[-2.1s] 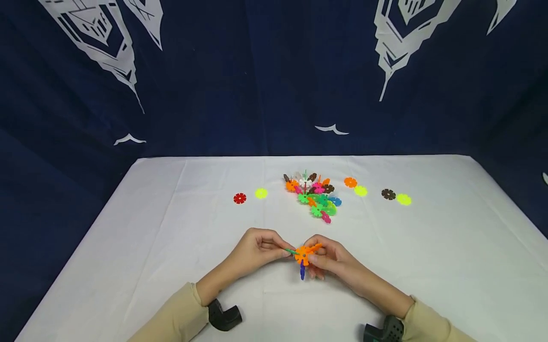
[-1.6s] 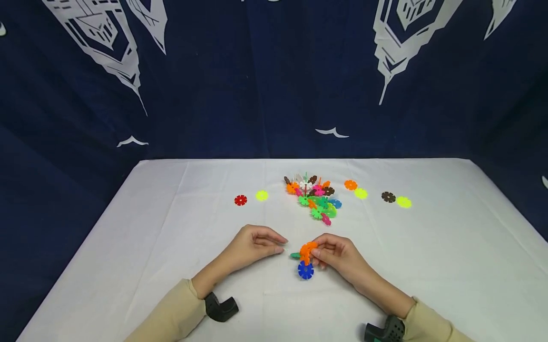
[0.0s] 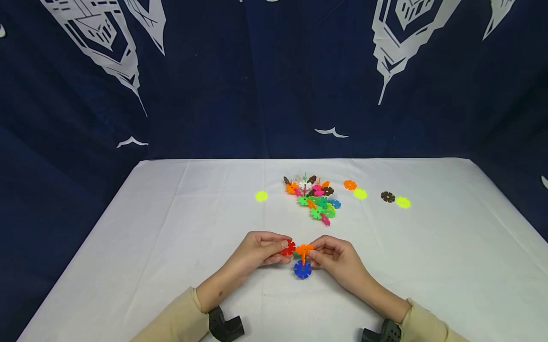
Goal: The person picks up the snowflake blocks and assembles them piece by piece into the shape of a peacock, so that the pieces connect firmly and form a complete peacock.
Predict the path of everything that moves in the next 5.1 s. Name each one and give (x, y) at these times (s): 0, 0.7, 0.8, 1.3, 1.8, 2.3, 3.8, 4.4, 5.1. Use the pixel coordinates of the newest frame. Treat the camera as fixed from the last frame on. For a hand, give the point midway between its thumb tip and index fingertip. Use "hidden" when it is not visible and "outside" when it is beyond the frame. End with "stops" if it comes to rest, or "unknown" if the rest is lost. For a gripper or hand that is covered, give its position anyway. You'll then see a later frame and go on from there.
small orange, blue and green snowflake block cluster: (304, 258) (303, 259) (305, 260) (304, 260) (307, 258) (310, 254) (321, 257) (319, 261) (318, 261)
red snowflake block: (289, 248) (291, 253) (292, 254) (293, 255) (296, 254) (299, 247) (313, 249) (311, 255) (311, 255)
large multicolored snowflake block assembly: (313, 199) (313, 199) (313, 199) (313, 199) (313, 199) (313, 199) (279, 255) (294, 261) (295, 261)
left hand: (294, 242) (298, 248) (298, 249) (300, 249) (303, 246) (304, 201) (286, 248) (291, 256) (290, 256)
right hand: (314, 254) (312, 256) (312, 256) (310, 256) (311, 254) (317, 247) (331, 253) (326, 258) (326, 258)

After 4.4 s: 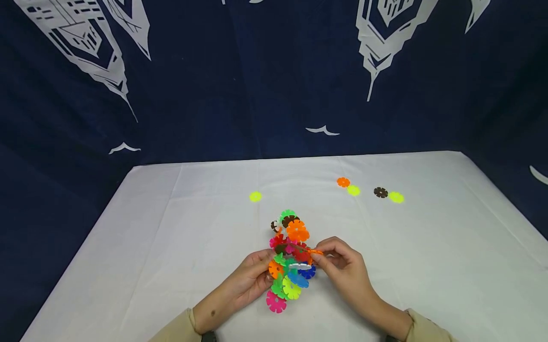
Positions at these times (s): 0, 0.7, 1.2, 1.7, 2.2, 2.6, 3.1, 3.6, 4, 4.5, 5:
small orange, blue and green snowflake block cluster: (313, 259) (311, 259) (312, 258) (311, 259) (311, 260) (315, 261) (312, 261) (316, 260) (318, 259) (318, 261) (324, 260)
red snowflake block: (302, 254) (303, 253) (303, 251) (302, 254) (302, 257) (304, 260) (302, 256) (304, 258) (305, 259) (304, 260) (314, 254)
large multicolored snowflake block assembly: (287, 260) (288, 260) (287, 259) (288, 261) (288, 262) (292, 263) (287, 266) (289, 272) (291, 273) (296, 272) (295, 271)
left hand: (285, 255) (284, 255) (285, 255) (285, 255) (287, 257) (288, 260) (285, 258) (284, 262) (284, 258) (291, 255) (280, 266)
right hand: (319, 256) (319, 256) (319, 254) (318, 256) (318, 257) (312, 255) (305, 258) (308, 261) (308, 261) (308, 262) (318, 257)

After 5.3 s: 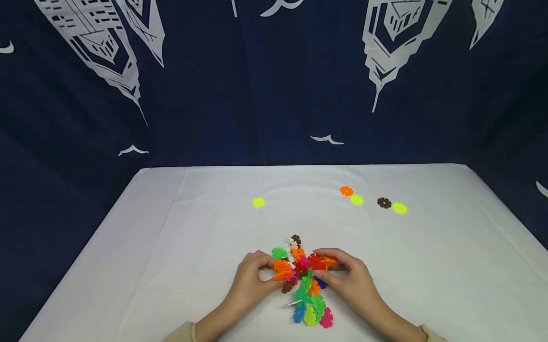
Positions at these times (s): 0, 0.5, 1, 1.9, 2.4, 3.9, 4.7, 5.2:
small orange, blue and green snowflake block cluster: (325, 267) (334, 269) (328, 270) (314, 272) (313, 266) hidden (283, 263) (283, 263)
red snowflake block: (316, 261) (324, 263) (318, 265) (302, 267) (302, 260) hidden hidden hidden
large multicolored snowflake block assembly: (301, 280) (316, 282) (292, 272) (285, 274) (283, 274) (298, 265) (292, 275) (292, 275)
left hand: (289, 275) (313, 274) (290, 268) (289, 269) (291, 263) (309, 246) (285, 212) (259, 201)
right hand: (319, 263) (326, 262) (320, 268) (305, 270) (306, 263) (315, 256) (391, 205) (403, 207)

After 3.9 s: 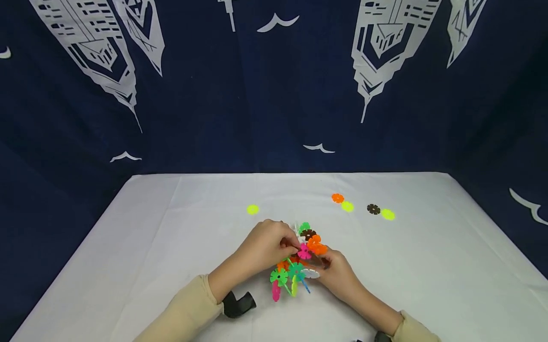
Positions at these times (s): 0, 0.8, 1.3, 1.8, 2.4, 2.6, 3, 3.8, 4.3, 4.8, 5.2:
large multicolored snowflake block assembly: (298, 261) (300, 279) stops
neon yellow snowflake block: (253, 209) (253, 209) (252, 209) (259, 210) (257, 225) (273, 250) (284, 272) (285, 274) (285, 277) (272, 244) (269, 242)
neon yellow snowflake block: (388, 215) (388, 215) (387, 212) (390, 217) (354, 220) (332, 238) (305, 269) (300, 274) (297, 278) (286, 243) (283, 246)
left hand: (303, 251) (279, 218) (253, 207) (263, 208) (262, 226) (277, 244) (291, 267) (291, 270) (294, 269) (280, 243) (276, 244)
right hand: (308, 261) (380, 211) (391, 213) (395, 214) (359, 223) (341, 238) (312, 272) (305, 280) (302, 280) (345, 211) (379, 206)

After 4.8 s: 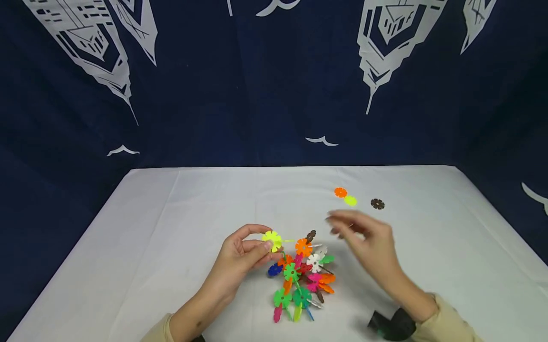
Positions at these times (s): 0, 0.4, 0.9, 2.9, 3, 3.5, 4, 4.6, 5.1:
neon yellow snowflake block: (272, 241) (269, 239) (275, 246) (276, 248) (275, 246) (275, 247) (282, 255) (287, 265) (286, 267)
neon yellow snowflake block: (287, 241) (284, 244) (283, 259) (260, 252) (259, 251) (258, 247) (265, 252) (269, 259) (269, 260)
brown snowflake block: (377, 203) (377, 200) (372, 199) (288, 259) (287, 256) (285, 260) (289, 271) (294, 282) (291, 284)
orange snowflake block: (341, 192) (341, 192) (341, 192) (341, 192) (341, 192) (341, 192) (329, 216) (306, 252) (304, 257)
left hand: (280, 240) (277, 241) (281, 247) (286, 251) (284, 250) (282, 248) (289, 259) (294, 268) (293, 270)
right hand: (348, 207) (383, 201) (378, 200) (324, 225) (344, 196) (350, 192) (334, 217) (311, 257) (307, 262)

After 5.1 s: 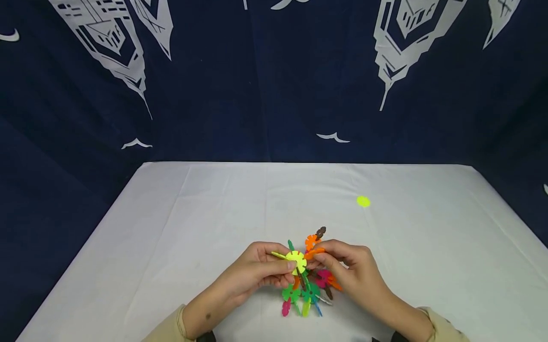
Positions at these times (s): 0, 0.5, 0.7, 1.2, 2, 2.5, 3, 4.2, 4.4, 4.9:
neon yellow snowflake block: (296, 262) (298, 264) (298, 265) (306, 246) (271, 221) (270, 230) (283, 237) (298, 257) (300, 260) (300, 264)
neon yellow snowflake block: (279, 255) (280, 256) (281, 257) (301, 230) (273, 210) (274, 218) (281, 224) (299, 247) (300, 251) (301, 259)
brown snowflake block: (301, 279) (303, 281) (303, 281) (296, 259) (274, 236) (273, 233) (286, 237) hidden hidden hidden
orange snowflake block: (314, 253) (315, 254) (314, 257) (317, 254) (267, 232) (267, 243) (283, 250) (298, 267) (299, 268) (299, 274)
neon yellow snowflake block: (363, 201) (363, 201) (363, 201) (363, 201) (363, 201) (361, 200) (360, 198) (322, 249) (323, 252) (324, 258)
left hand: (303, 266) (305, 267) (306, 269) (297, 242) (276, 216) (277, 221) (284, 228) (303, 252) (305, 256) (308, 264)
right hand: (318, 258) (317, 261) (315, 264) (319, 258) (370, 188) (371, 200) (367, 196) (323, 243) (322, 246) (321, 248)

